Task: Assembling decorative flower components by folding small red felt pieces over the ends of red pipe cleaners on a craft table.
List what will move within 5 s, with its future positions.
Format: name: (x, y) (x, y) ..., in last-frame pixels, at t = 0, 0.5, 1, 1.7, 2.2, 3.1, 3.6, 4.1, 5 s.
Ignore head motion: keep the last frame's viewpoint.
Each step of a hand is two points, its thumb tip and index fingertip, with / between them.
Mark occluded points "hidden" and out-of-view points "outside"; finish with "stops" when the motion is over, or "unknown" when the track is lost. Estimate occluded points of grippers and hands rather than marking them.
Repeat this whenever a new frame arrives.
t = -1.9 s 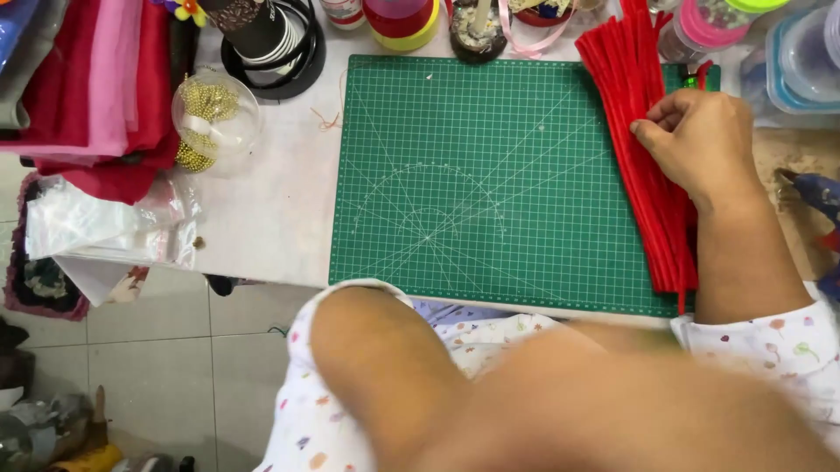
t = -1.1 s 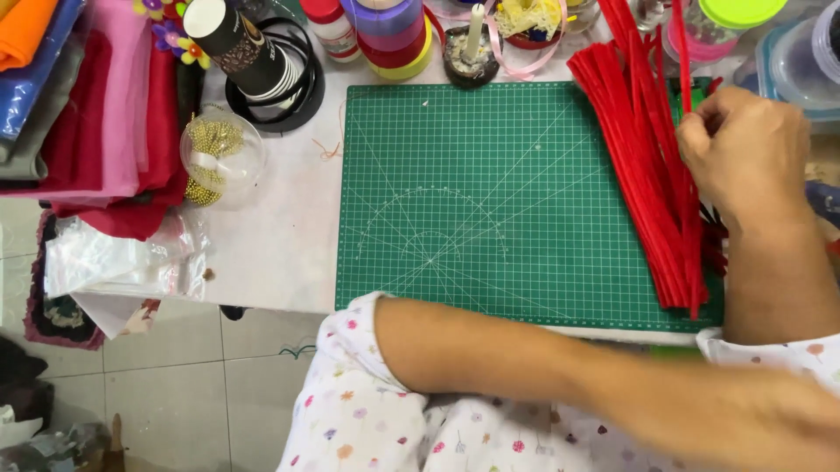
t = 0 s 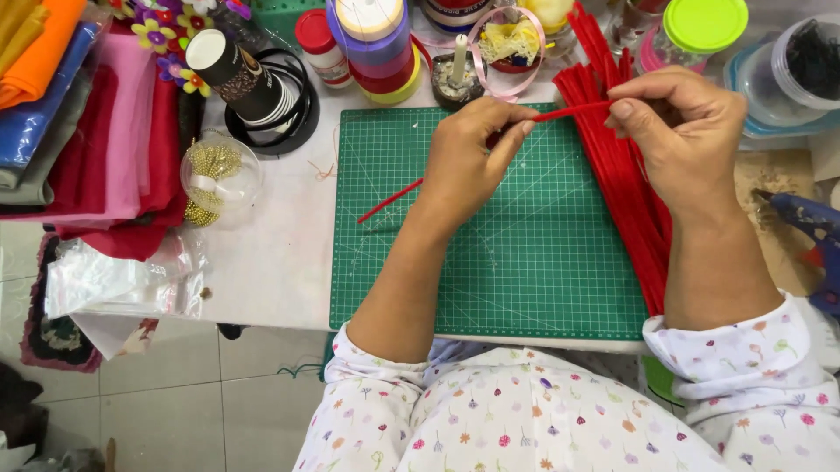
red pipe cleaner: (488, 136) (470, 127) (472, 125) (529, 168) (477, 133) (537, 178) (470, 143) (540, 180) (534, 179)
left hand: (529, 123)/(538, 117) (531, 112)/(530, 104) (534, 113)/(534, 100) (581, 148)/(586, 131) (548, 111)/(551, 111) (591, 155)/(596, 159) (553, 116)/(561, 122) (587, 156)/(594, 157) (581, 150)/(581, 156)
right hand: (611, 97)/(616, 93) (577, 124)/(580, 122) (573, 132)/(579, 129) (648, 88)/(638, 97) (606, 118)/(606, 120) (637, 106)/(627, 119) (600, 127)/(600, 124) (641, 115)/(639, 117) (620, 121)/(609, 128)

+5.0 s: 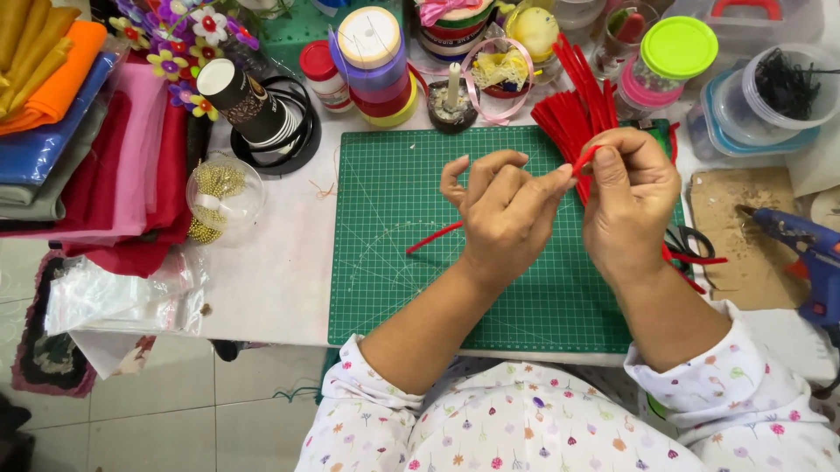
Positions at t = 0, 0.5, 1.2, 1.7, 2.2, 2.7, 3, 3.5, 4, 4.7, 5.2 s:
red pipe cleaner: (522, 199) (476, 170) (556, 187) (589, 151) (617, 56) (583, 66) (579, 91) (558, 141) (596, 76) (566, 137) (593, 83)
left hand: (565, 172)/(564, 178) (548, 150)/(548, 161) (572, 176)/(573, 160) (585, 163)/(576, 144) (612, 72)/(615, 52) (577, 64)/(582, 65) (574, 90)/(572, 101) (548, 142)/(523, 165) (600, 85)/(606, 75) (560, 144)/(530, 160) (598, 91)/(601, 97)
right hand: (601, 145)/(591, 152) (576, 161)/(572, 151) (589, 141)/(585, 148) (595, 139)/(586, 149) (620, 53)/(619, 60) (590, 85)/(598, 67) (593, 86)/(597, 85) (556, 147)/(547, 127) (612, 71)/(616, 61) (562, 148)/(553, 122) (599, 76)/(602, 67)

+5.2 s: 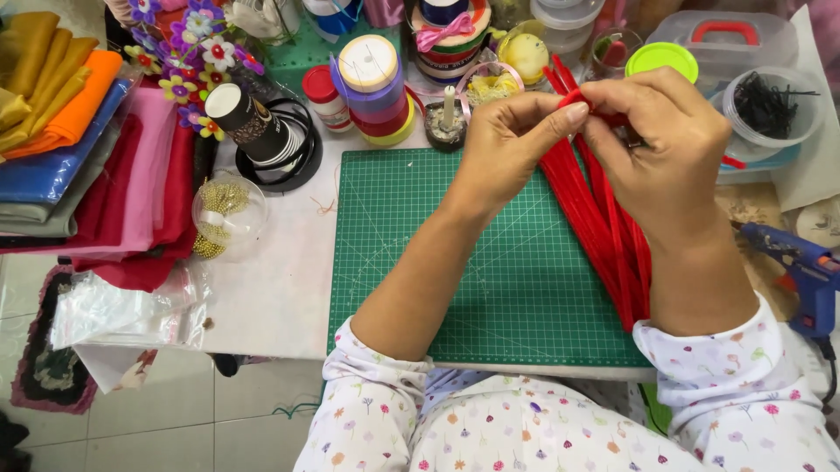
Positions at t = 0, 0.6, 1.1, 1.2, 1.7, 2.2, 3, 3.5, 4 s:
red pipe cleaner: (577, 105) (555, 148) (584, 104) (581, 109) (586, 101) (583, 100) (584, 100) (565, 83) (556, 123)
left hand: (583, 113)/(586, 117) (562, 158)/(548, 164) (583, 114)/(579, 124) (584, 119)/(576, 126) (583, 110)/(579, 121) (576, 107)/(579, 102) (577, 110)/(578, 107) (558, 91)/(561, 87) (558, 125)/(541, 145)
right hand: (583, 98)/(585, 90) (551, 154)/(556, 142) (591, 111)/(590, 103) (590, 109)/(592, 106) (601, 101)/(597, 107) (573, 107)/(592, 84) (575, 102)/(593, 90) (561, 112)/(580, 93) (566, 129)/(564, 104)

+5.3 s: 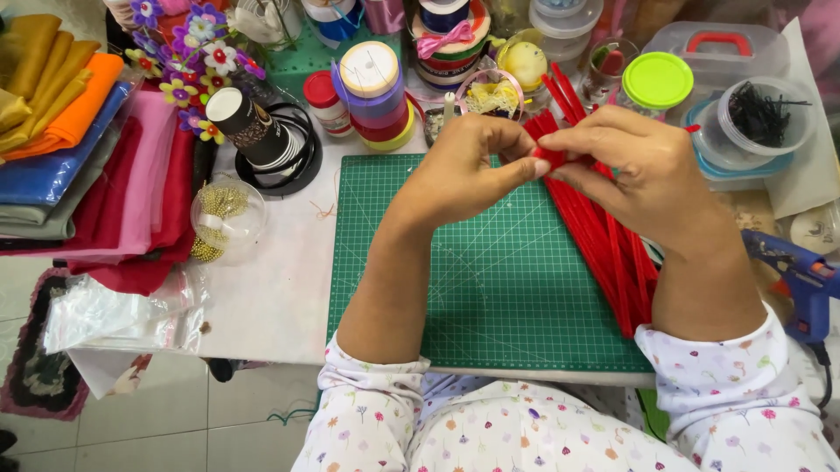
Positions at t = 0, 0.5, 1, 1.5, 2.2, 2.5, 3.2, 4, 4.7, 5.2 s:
red pipe cleaner: (550, 156) (567, 111) (542, 164) (572, 106) (555, 169) (556, 161) (595, 106) (567, 99) (570, 129) (606, 111)
left hand: (549, 165)/(533, 176) (576, 122)/(574, 132) (547, 177)/(514, 186) (581, 114)/(588, 108) (562, 183)/(527, 191) (568, 177)/(531, 185) (590, 125)/(588, 108) (563, 106)/(565, 95) (576, 139)/(549, 151) (600, 130)/(591, 114)
right hand: (550, 166)/(544, 139) (578, 113)/(572, 96) (543, 177)/(537, 151) (585, 103)/(586, 90) (566, 180)/(550, 159) (574, 162)/(563, 150) (614, 106)/(615, 109) (572, 118)/(591, 108) (582, 124)/(581, 129) (619, 103)/(619, 109)

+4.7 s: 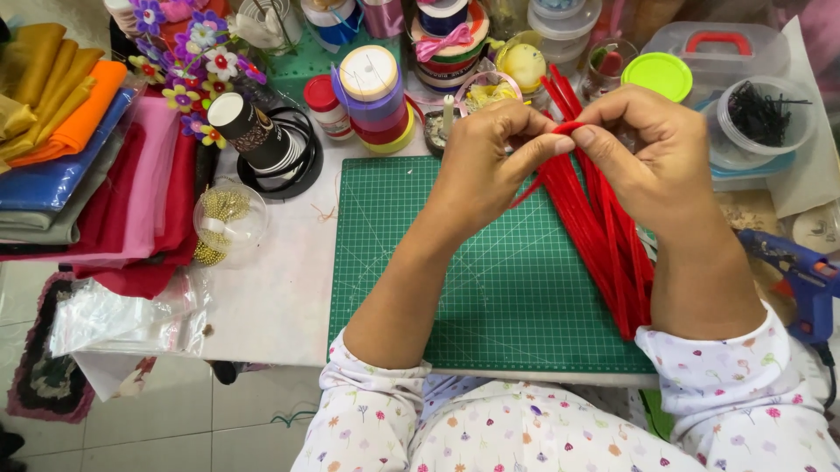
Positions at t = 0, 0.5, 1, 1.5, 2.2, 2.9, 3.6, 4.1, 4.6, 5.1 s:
red pipe cleaner: (567, 130) (602, 112) (563, 159) (594, 121) (604, 116) (584, 124) (597, 112) (546, 151) (593, 117) (590, 112)
left hand: (572, 140)/(546, 152) (596, 131)/(587, 115) (570, 170)/(554, 174) (584, 133)/(578, 120) (592, 131)/(589, 115) (574, 135)/(571, 120) (586, 127)/(583, 113) (539, 155)/(539, 156) (579, 135)/(575, 120) (586, 121)/(577, 106)
right hand: (579, 125)/(577, 129) (615, 104)/(615, 109) (572, 156)/(568, 155) (608, 112)/(607, 114) (622, 119)/(623, 118) (602, 118)/(601, 116) (607, 116)/(612, 114) (551, 153)/(550, 153) (608, 112)/(609, 113) (601, 115)/(596, 118)

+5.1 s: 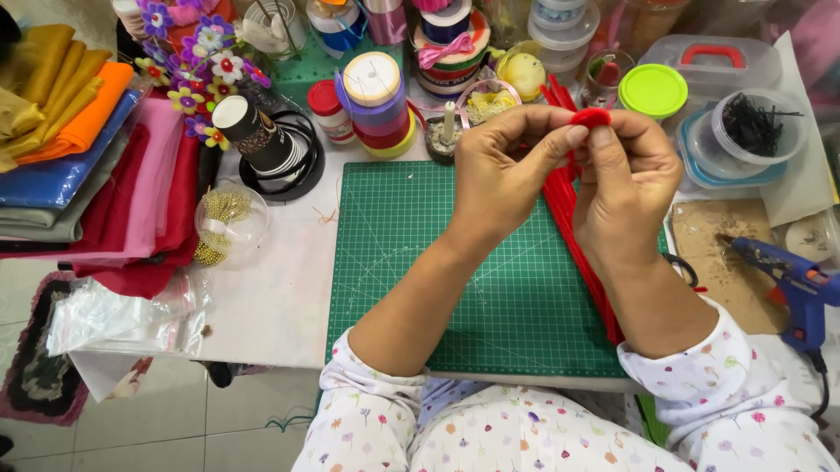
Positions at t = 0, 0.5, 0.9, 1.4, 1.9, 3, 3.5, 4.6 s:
red pipe cleaner: (589, 119) (538, 164) (589, 123) (580, 118) (559, 149) (566, 149) (561, 142) (571, 116)
left hand: (585, 128)/(577, 113) (530, 169)/(530, 172) (575, 139)/(574, 132) (582, 128)/(577, 115) (554, 157)/(554, 149) (554, 154)/(552, 145) (558, 153)/(555, 147) (561, 128)/(560, 133)
right hand: (600, 122)/(595, 125) (543, 166)/(541, 164) (601, 118)/(602, 118) (587, 122)/(586, 122) (568, 150)/(566, 147) (577, 145)/(573, 142) (568, 141)/(569, 136) (563, 148)/(580, 144)

